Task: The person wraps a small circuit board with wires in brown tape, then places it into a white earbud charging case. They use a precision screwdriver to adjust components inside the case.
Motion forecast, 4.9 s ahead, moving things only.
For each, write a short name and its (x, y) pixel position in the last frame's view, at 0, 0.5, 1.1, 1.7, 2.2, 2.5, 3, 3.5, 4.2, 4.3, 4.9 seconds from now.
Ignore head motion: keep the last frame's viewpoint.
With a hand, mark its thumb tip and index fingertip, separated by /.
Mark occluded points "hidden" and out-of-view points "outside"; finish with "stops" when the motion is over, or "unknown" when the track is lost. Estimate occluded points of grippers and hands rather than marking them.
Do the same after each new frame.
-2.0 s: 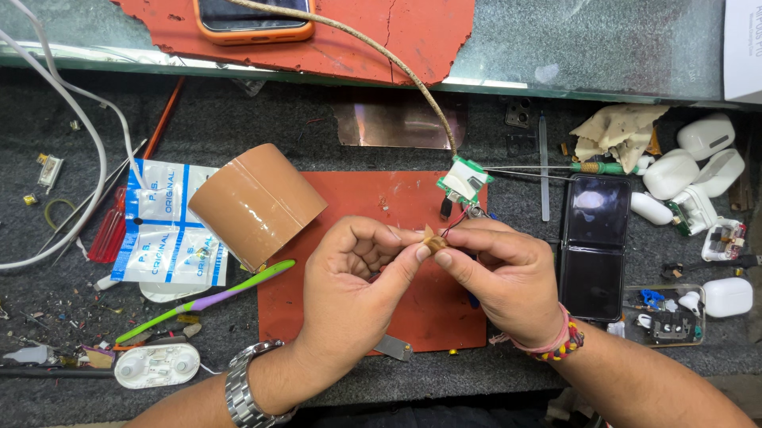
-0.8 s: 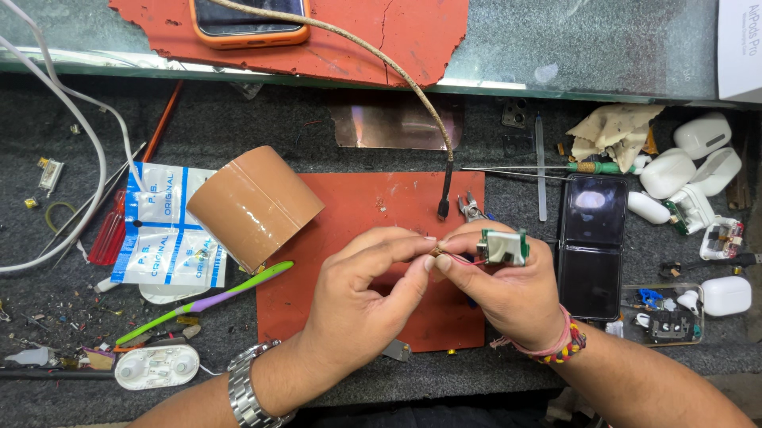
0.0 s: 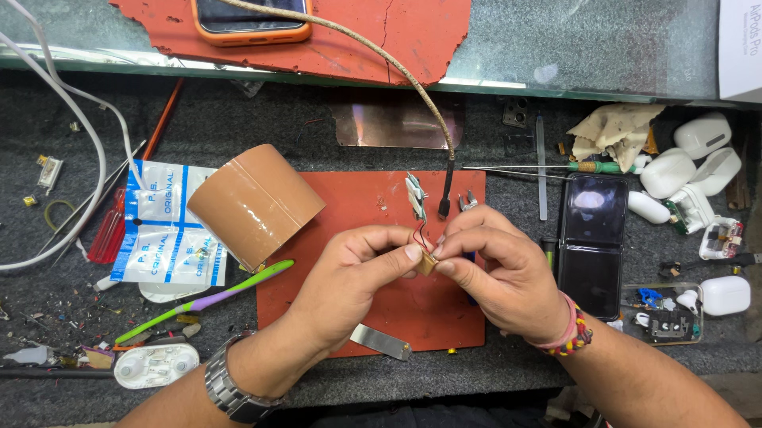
green circuit board with wired, taped battery: (417, 200) (441, 201) (456, 189) (454, 182) (455, 185) (420, 167) (436, 179) (426, 190) (434, 195) (452, 196) (456, 207)
left hand: (412, 249)/(431, 253) (425, 261)/(444, 257) (418, 246)/(434, 234) (418, 251)/(429, 240) (419, 251)/(426, 242) (416, 248)/(421, 233) (425, 258)/(429, 246) (425, 261)/(427, 252) (432, 265)/(435, 251) (429, 265)/(432, 255) (429, 267)/(429, 263)
right hand: (446, 267)/(443, 257) (440, 270)/(456, 253) (450, 256)/(461, 243) (437, 256)/(442, 247) (443, 248)/(451, 235) (463, 237)/(465, 231) (443, 256)/(438, 244) (445, 265)/(437, 250) (450, 257)/(447, 254) (446, 258)/(445, 256) (456, 233)/(461, 202)

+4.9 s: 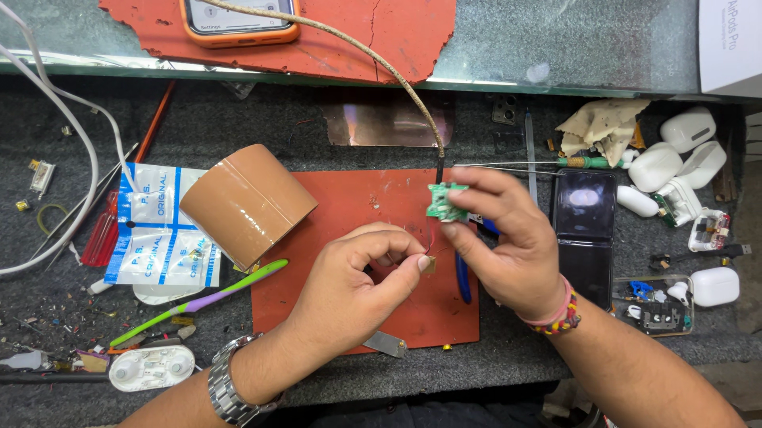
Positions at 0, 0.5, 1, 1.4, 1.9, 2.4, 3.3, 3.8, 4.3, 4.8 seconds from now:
green circuit board with wired, taped battery: (446, 203) (433, 224) (428, 227) (428, 225) (416, 242) (411, 227) (420, 226) stops
left hand: (422, 263)/(421, 259) (414, 248)/(418, 238) (408, 243)/(411, 203) (408, 246)/(407, 203) (410, 244)/(418, 224) (398, 233)/(400, 207) (401, 235)/(409, 212) (401, 238)/(409, 214) (406, 244)/(416, 219) (404, 244)/(416, 224)
right hand: (448, 229)/(451, 198) (442, 236)/(436, 205) (442, 236)/(439, 200) (444, 251)/(439, 241) (432, 272)/(437, 260) (439, 241)/(441, 228) (442, 238)/(447, 221) (441, 246)/(440, 228) (436, 242)/(436, 223) (436, 239)/(438, 223)

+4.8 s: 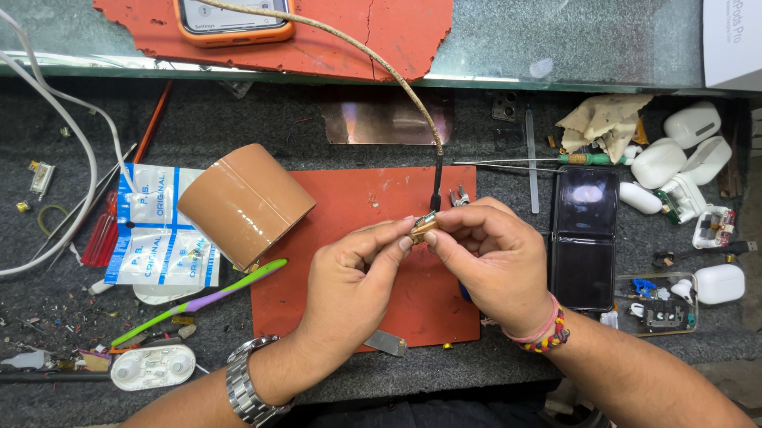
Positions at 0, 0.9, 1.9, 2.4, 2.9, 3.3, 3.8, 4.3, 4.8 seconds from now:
green circuit board with wired, taped battery: (424, 226) (435, 217) (421, 235) (422, 242) (421, 238) (426, 241) (427, 230) (428, 242) (466, 192)
left hand: (403, 242)/(415, 223) (392, 235)/(403, 214) (411, 250)/(392, 222) (415, 260)/(397, 238) (410, 257)/(391, 237) (409, 264)/(397, 224) (404, 243)/(410, 222) (407, 252)/(407, 227) (393, 230)/(393, 194)
right hand: (435, 238)/(438, 221) (446, 228)/(442, 207) (437, 244)/(426, 225) (441, 250)/(434, 236) (436, 251)/(426, 228) (444, 253)/(444, 239) (446, 252)/(436, 250) (443, 252)/(436, 228) (478, 197)/(477, 183)

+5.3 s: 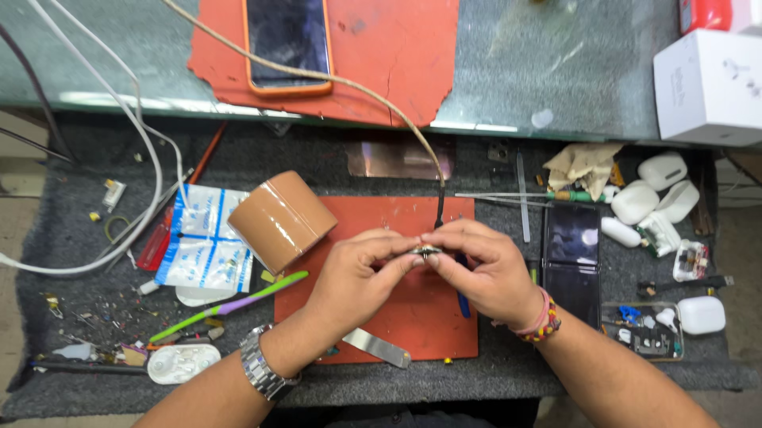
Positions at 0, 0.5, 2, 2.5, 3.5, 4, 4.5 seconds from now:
green circuit board with wired, taped battery: (426, 252) (428, 249) (405, 235) (405, 241) (431, 294) stops
left hand: (417, 261)/(423, 244) (417, 259)/(422, 240) (403, 244)/(401, 218) (402, 247)/(402, 230) (433, 306)/(436, 279) (324, 353)/(321, 336) (168, 350)/(163, 323)
right hand: (436, 259)/(427, 241) (437, 256)/(425, 246) (664, 281)/(659, 273) (743, 347)/(744, 342) (510, 355)/(518, 350) (508, 345)/(515, 336) (485, 338)/(488, 323)

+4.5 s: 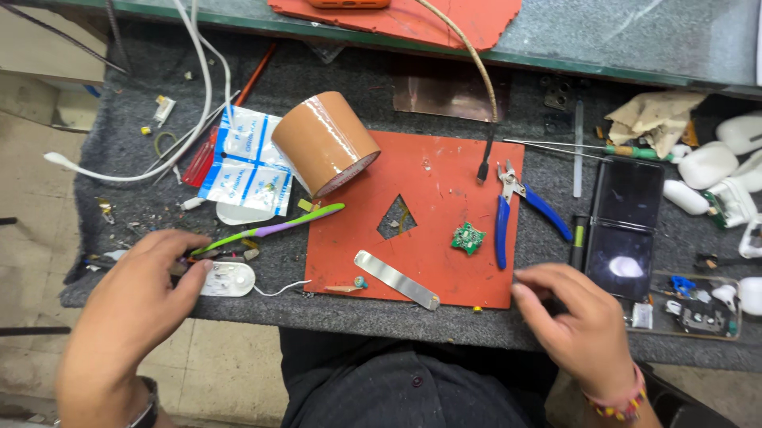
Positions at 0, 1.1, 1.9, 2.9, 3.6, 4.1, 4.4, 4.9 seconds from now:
green circuit board with wired, taped battery: (468, 239) (470, 236) (477, 232) (520, 240) (502, 255) hidden hidden hidden
white oval earbud case insert: (223, 278) (222, 279) (435, 253) (429, 196) (447, 207) (434, 196) (452, 217) (458, 221)
small gray metal blade: hidden hidden hidden (444, 206) (464, 244) (451, 238) stops
left hand: (207, 265)/(203, 241) (215, 277)/(193, 267) (438, 238)/(435, 219) (418, 189)/(448, 152) (442, 197)/(470, 160) (424, 185)/(457, 153) (439, 212)/(479, 183) (457, 234)/(483, 189)
right hand: (520, 289)/(525, 275) (478, 244)/(468, 221) (484, 243)/(474, 219) (527, 204)/(499, 226) (469, 258)/(470, 268) (484, 244)/(485, 235) (479, 243)/(479, 224) (470, 236)/(472, 225)

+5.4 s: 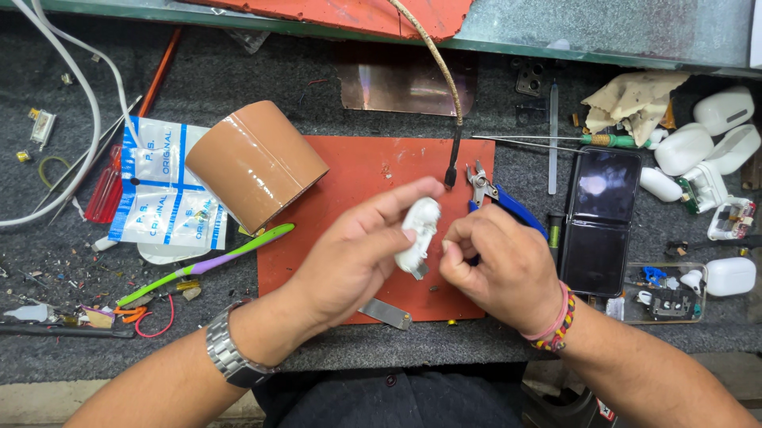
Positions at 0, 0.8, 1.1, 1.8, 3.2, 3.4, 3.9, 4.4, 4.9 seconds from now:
green circuit board with wired, taped battery: hidden (486, 226) (466, 225) (476, 230) (469, 262) (456, 272) (456, 284) (448, 276) (448, 267)
white oval earbud case insert: (417, 234) (402, 246) (398, 237) (412, 230) (433, 270) (437, 289) (434, 291) (435, 281) (437, 271)
left hand: (410, 233)/(436, 185) (414, 239)/(437, 212) (402, 235)/(420, 188) (395, 255)/(430, 177) (410, 301)/(460, 234) (414, 310)/(470, 251) (412, 306)/(467, 259) (411, 292)/(466, 253) (409, 267)/(461, 232)
right hand: (441, 245)/(452, 241) (501, 230)/(470, 192) (481, 230)/(466, 192) (496, 244)/(482, 203) (488, 289)/(483, 250) (476, 299)/(469, 265) (476, 307)/(470, 277) (469, 303)/(459, 270) (470, 291)/(454, 254)

